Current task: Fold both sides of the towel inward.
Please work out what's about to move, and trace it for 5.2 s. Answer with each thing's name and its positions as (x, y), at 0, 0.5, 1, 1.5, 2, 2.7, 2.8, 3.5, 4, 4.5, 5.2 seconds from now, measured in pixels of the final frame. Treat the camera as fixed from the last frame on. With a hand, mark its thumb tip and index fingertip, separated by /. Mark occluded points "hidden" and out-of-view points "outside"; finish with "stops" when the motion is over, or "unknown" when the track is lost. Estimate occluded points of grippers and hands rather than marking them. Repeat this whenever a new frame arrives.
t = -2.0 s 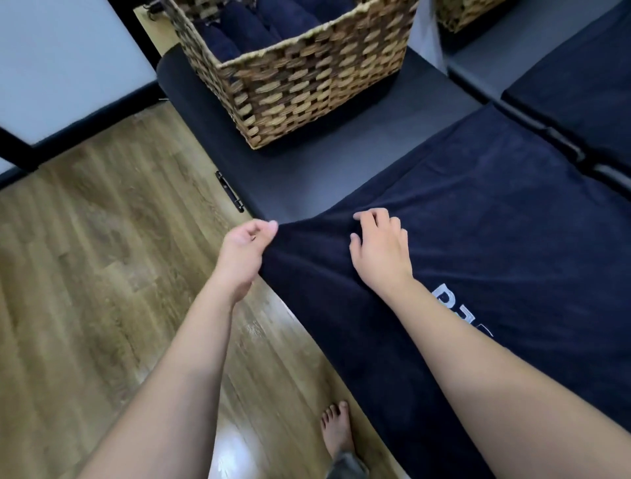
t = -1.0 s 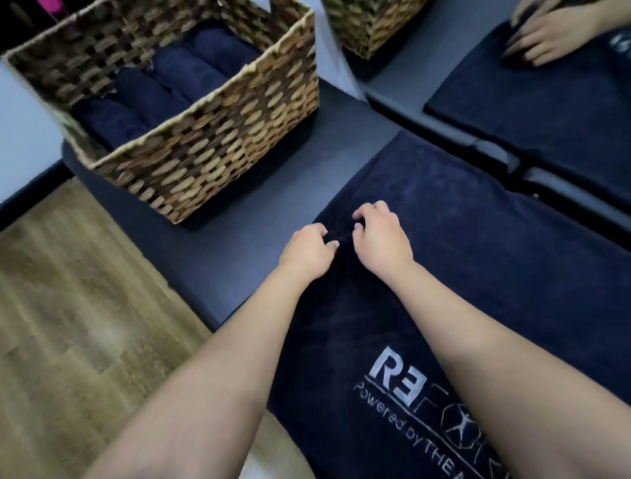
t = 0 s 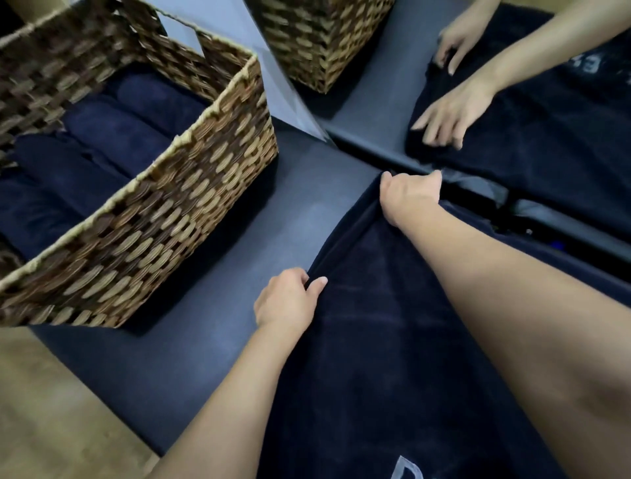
navy towel with white logo: (463, 375) (470, 371) (493, 381) (481, 400) (535, 429) outside outside outside outside outside outside
left hand: (320, 274)/(307, 290) (310, 265)/(299, 271) (360, 297)/(346, 261) (483, 420)/(462, 358) outside outside outside outside outside outside outside
right hand: (403, 198)/(394, 183) (377, 173)/(376, 159) (397, 222)/(409, 200) (580, 340)/(596, 314) outside outside outside outside outside outside outside

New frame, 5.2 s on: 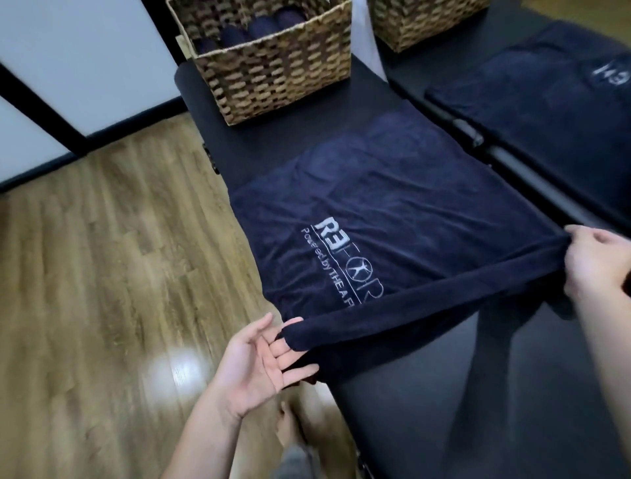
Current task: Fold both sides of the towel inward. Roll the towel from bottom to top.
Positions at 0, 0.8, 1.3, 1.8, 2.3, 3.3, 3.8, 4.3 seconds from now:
navy towel with white logo: (394, 237) (338, 176) (358, 183) (375, 184) (384, 185) (350, 190) (322, 185) (313, 191)
left hand: (270, 313)/(297, 317) (272, 175)/(261, 163) (309, 154)/(304, 157) (388, 107)/(379, 121) (423, 91)/(412, 93) (331, 186)/(351, 172) (258, 199)/(269, 178) (240, 201)/(227, 190)
right hand: (570, 221)/(556, 226) (386, 168)/(407, 165) (445, 206)/(438, 212) (478, 165)/(482, 190) (515, 175)/(501, 185) (366, 201)/(392, 198) (286, 255)/(315, 261) (262, 277)/(276, 285)

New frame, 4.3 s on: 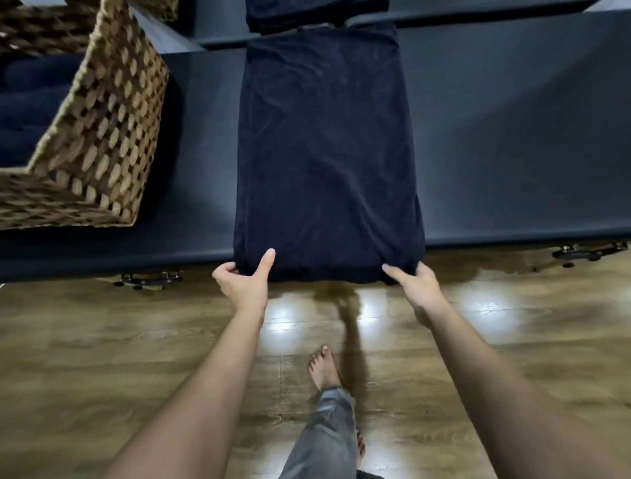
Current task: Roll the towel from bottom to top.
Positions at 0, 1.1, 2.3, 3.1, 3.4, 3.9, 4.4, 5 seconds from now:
navy towel with white logo: (327, 158) (319, 143) (323, 148) (323, 129) (323, 131) (323, 110) (323, 103) (324, 99)
left hand: (272, 251)/(239, 265) (284, 210)/(266, 190) (299, 259)/(301, 232) (319, 220)/(313, 198) (325, 221)/(310, 190) (323, 154)/(304, 179) (322, 146)/(313, 166) (318, 138)/(307, 155)
right hand: (379, 267)/(388, 260) (383, 217)/(399, 200) (374, 252)/(371, 233) (375, 194)/(372, 192) (351, 229)/(369, 199) (344, 163)/(371, 179) (348, 162)/(356, 162) (336, 140)/(349, 148)

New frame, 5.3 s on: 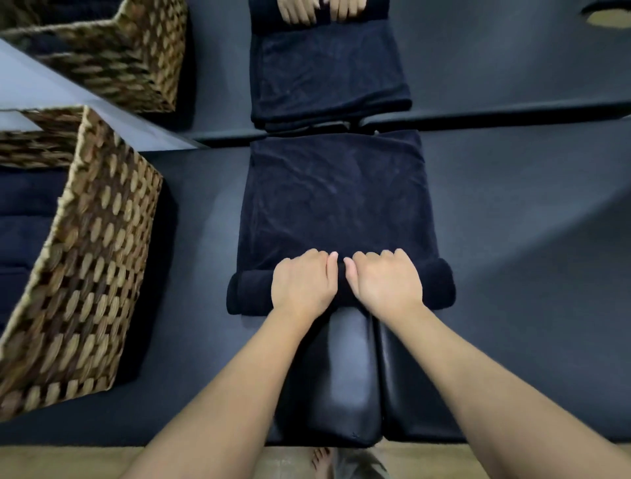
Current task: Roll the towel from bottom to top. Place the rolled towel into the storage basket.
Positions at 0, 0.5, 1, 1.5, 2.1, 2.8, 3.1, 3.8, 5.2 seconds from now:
navy towel with white logo: (338, 227) (338, 210) (337, 191) (335, 176) (336, 217) (335, 193) (332, 182) (332, 218) outside
left hand: (329, 253)/(322, 270) (327, 222)/(320, 248) (335, 186)/(326, 211) (336, 176)/(327, 191) (335, 204)/(328, 228) (335, 159)/(330, 182) (352, 167)/(342, 159) (332, 255)/(325, 209) outside
right hand: (352, 253)/(369, 276) (353, 261)/(364, 247) (350, 221)/(363, 216) (352, 165)/(359, 184) (357, 229)/(365, 224) (355, 179)/(367, 192) (350, 153)/(356, 170) (345, 244)/(356, 195) outside

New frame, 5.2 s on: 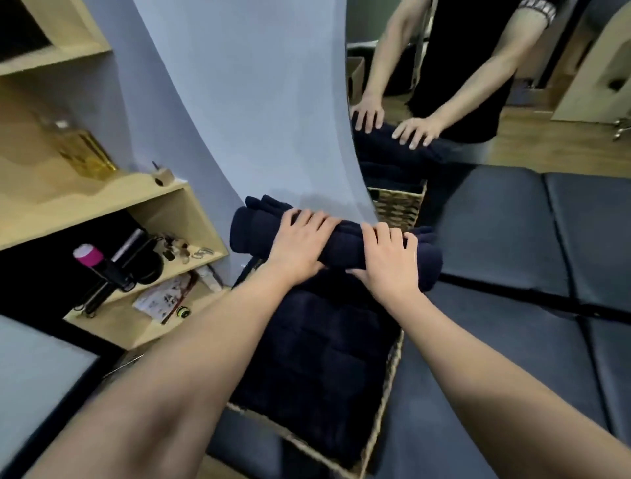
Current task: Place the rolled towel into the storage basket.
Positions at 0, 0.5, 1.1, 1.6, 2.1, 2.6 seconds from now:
navy towel with white logo: (337, 245) (346, 256) (343, 264) (336, 268) stops
left hand: (323, 269)/(332, 222) (334, 276)/(340, 238) (336, 277)/(348, 249) (330, 253)/(314, 257) (326, 252)/(317, 253) (329, 251)/(321, 252)
right hand: (353, 273)/(371, 231) (355, 282)/(365, 250) (340, 279)/(358, 267) (340, 272)/(353, 267) (348, 272)/(367, 265) (347, 270)/(367, 259)

